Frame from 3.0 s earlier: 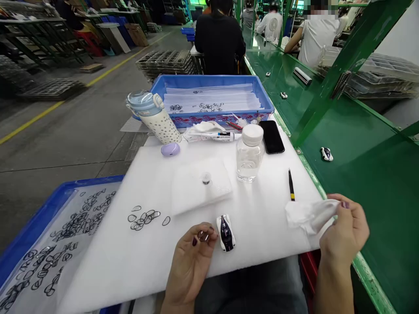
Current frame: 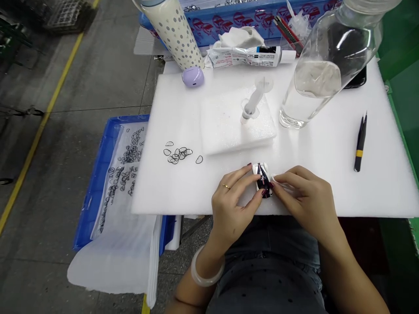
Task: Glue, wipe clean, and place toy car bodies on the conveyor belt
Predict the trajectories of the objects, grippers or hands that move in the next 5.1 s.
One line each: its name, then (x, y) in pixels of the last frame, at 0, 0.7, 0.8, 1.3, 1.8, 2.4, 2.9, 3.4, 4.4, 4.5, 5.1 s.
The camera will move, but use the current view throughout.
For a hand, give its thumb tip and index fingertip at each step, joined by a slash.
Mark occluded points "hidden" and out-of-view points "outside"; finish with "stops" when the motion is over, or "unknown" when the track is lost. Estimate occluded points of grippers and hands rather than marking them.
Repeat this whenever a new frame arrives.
black and white toy car body: (263, 180) (265, 185) (263, 184) (263, 183) (264, 185) (264, 185) (266, 187) (268, 186) outside stops
black and white toy car body: hidden hidden hidden hidden hidden hidden hidden hidden hidden outside (236, 185)
white wiping cloth: (278, 182) (286, 184) (286, 183) (283, 183) (280, 184) (340, 169) stops
left hand: (260, 186)/(260, 176) (275, 193)/(262, 168) (271, 189)/(264, 169) (261, 184)/(262, 170) (262, 186)/(264, 170) (257, 181)/(264, 169) (252, 183)/(262, 170) (253, 184)/(263, 172) (249, 188)/(257, 175) (250, 188)/(258, 176) (244, 193)/(238, 160)
right hand: (274, 183)/(273, 182) (285, 185)/(280, 183) (282, 185)/(281, 182) (277, 181)/(278, 180) (283, 191)/(276, 183) (285, 185)/(293, 171) (264, 191)/(264, 175) (275, 200)/(274, 190) outside outside (250, 186)/(238, 179)

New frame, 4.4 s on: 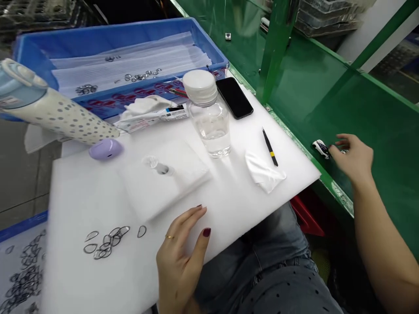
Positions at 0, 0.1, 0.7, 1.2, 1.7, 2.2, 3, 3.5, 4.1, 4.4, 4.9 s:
black and white toy car body: hidden (346, 156) (193, 232) (220, 223) (213, 217) (213, 218) (213, 219) (214, 219) (217, 220) (217, 220) (214, 216)
white wiping cloth: (264, 172) (264, 172) (264, 172) (264, 172) (264, 172) (264, 172) (264, 172) (264, 172) (264, 172) (257, 169) (270, 161)
clear glue syringe: (157, 166) (157, 166) (157, 166) (155, 160) (231, 195) (229, 200) (237, 198) (237, 198) (138, 158) (141, 169) (141, 169)
left hand: (204, 227)/(206, 211) (205, 226)/(207, 211) (203, 234)/(179, 209) (223, 236)/(217, 213) (214, 227)/(207, 208) (215, 227)/(208, 212) (215, 225)/(208, 212) (216, 225)/(208, 210) (219, 232)/(209, 211) (220, 232)/(212, 211) (131, 236)/(136, 227)
right hand: (330, 143)/(336, 136) (338, 148)/(346, 141) (203, 225)/(188, 226) (137, 186)/(161, 188) (225, 165)/(223, 218) (229, 174)/(230, 219) (204, 196)/(237, 221) (199, 213)/(238, 217) (81, 162)/(130, 191) (237, 151)/(237, 153) (256, 144)/(263, 145)

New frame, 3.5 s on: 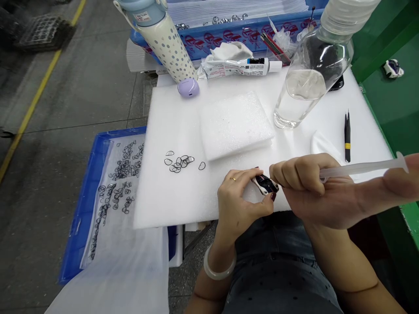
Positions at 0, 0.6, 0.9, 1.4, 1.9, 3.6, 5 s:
white wiping cloth: (324, 147) (324, 147) (326, 157) (342, 155) (343, 163) (415, 63) (351, 181)
clear glue syringe: (344, 170) (258, 88) (242, 105) stops
clear bottle with white cap: (314, 71) (314, 71) (314, 71) (314, 71) (314, 71) (348, 88) (313, 71)
small black-rimmed window piece: (202, 166) (202, 166) (202, 166) (202, 166) (204, 165) hidden (263, 190)
left hand: (268, 191)/(264, 175) (265, 198)/(265, 176) (264, 199)/(268, 177) (198, 167)/(202, 162) (201, 168)/(206, 166) (208, 174)/(218, 175) (266, 194)/(263, 187)
right hand: (324, 163)/(325, 192) (245, 60)/(243, 118) (328, 125)/(320, 129) (354, 124)/(352, 131) (374, 125)/(373, 144) outside (356, 169)/(357, 167)

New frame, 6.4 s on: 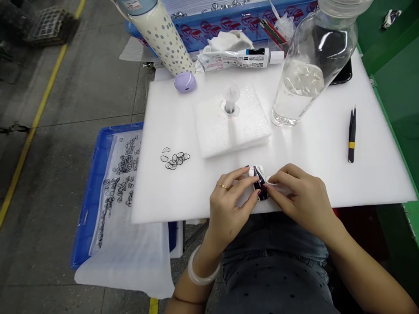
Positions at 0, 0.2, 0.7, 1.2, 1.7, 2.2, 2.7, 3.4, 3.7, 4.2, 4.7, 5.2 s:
black and white toy car body: (259, 183) (260, 184) (262, 186) (262, 182) (264, 186) outside outside outside outside hidden hidden hidden
black and white toy car body: hidden hidden hidden hidden hidden hidden hidden (270, 191) (275, 175) stops
white wiping cloth: (270, 184) (277, 182) (274, 184) (326, 146) stops
clear glue syringe: (231, 99) (231, 99) (231, 99) (231, 99) (231, 99) (231, 99) (231, 99) (237, 130) hidden (359, 152) (353, 154) (355, 156)
left hand: (254, 188)/(257, 179) (266, 198)/(268, 170) (261, 190)/(258, 175) (262, 186)/(259, 172) (258, 188)/(258, 174) (254, 191)/(261, 177) (254, 190)/(261, 176) (260, 201)/(274, 180) (274, 181)/(274, 167) (275, 179)/(272, 167) stops
right hand: (267, 184)/(271, 185) (274, 184)/(272, 185) (274, 194)/(271, 188) (271, 189)/(274, 181) (265, 192)/(262, 176) (418, 173)/outside unknown

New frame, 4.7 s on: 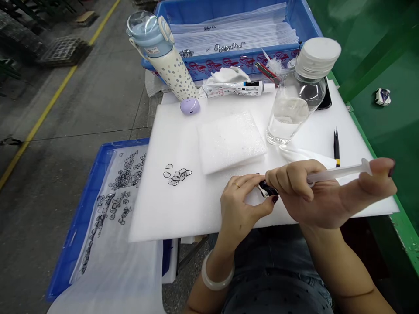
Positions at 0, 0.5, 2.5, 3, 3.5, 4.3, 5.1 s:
white wiping cloth: (308, 155) (308, 155) (320, 162) (312, 184) (301, 215) (284, 228) (280, 198)
clear glue syringe: (327, 175) (329, 177) (250, 130) stops
small black-rimmed window piece: hidden hidden hidden hidden (241, 199) (260, 210) (254, 209)
right hand: (408, 152)/(312, 196) (418, 155)/(316, 198) (325, 143)/(328, 155) unknown

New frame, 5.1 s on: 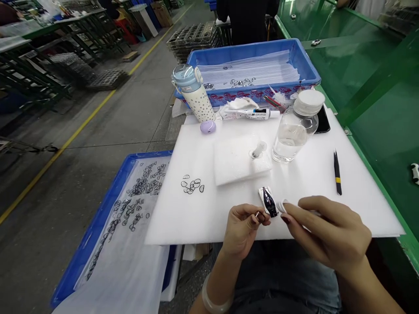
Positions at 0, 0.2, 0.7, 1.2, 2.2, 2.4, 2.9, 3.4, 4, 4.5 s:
black and white toy car body: (268, 201) (268, 201) (268, 201) (269, 199) (271, 205) (270, 204) (271, 203) (269, 202) (418, 204) hidden
black and white toy car body: (415, 173) (415, 173) (415, 173) (415, 173) (415, 173) (415, 173) (415, 173) (415, 173) (415, 173) outside
white wiping cloth: (282, 208) (262, 214) (303, 204) (278, 201) (286, 199) (284, 202) (324, 191) stops
small black-rimmed window piece: (260, 217) (263, 217) (269, 218) (274, 202) hidden hidden hidden hidden hidden hidden
left hand: (260, 220)/(261, 213) (263, 220)/(259, 216) (272, 221)/(267, 212) (272, 208)/(273, 200) (273, 209)/(268, 195) (269, 208)/(268, 195) (265, 205)/(267, 194) (263, 204)/(267, 194) (263, 209)/(263, 199) (262, 207)/(264, 192)
right hand: (286, 215)/(282, 210) (269, 223)/(260, 216) (310, 210)/(305, 204) (279, 200)/(275, 200) (291, 202)/(286, 197) (287, 206)/(281, 199) (300, 202)/(293, 191) (279, 205)/(277, 199) (411, 206)/outside (411, 205)/outside

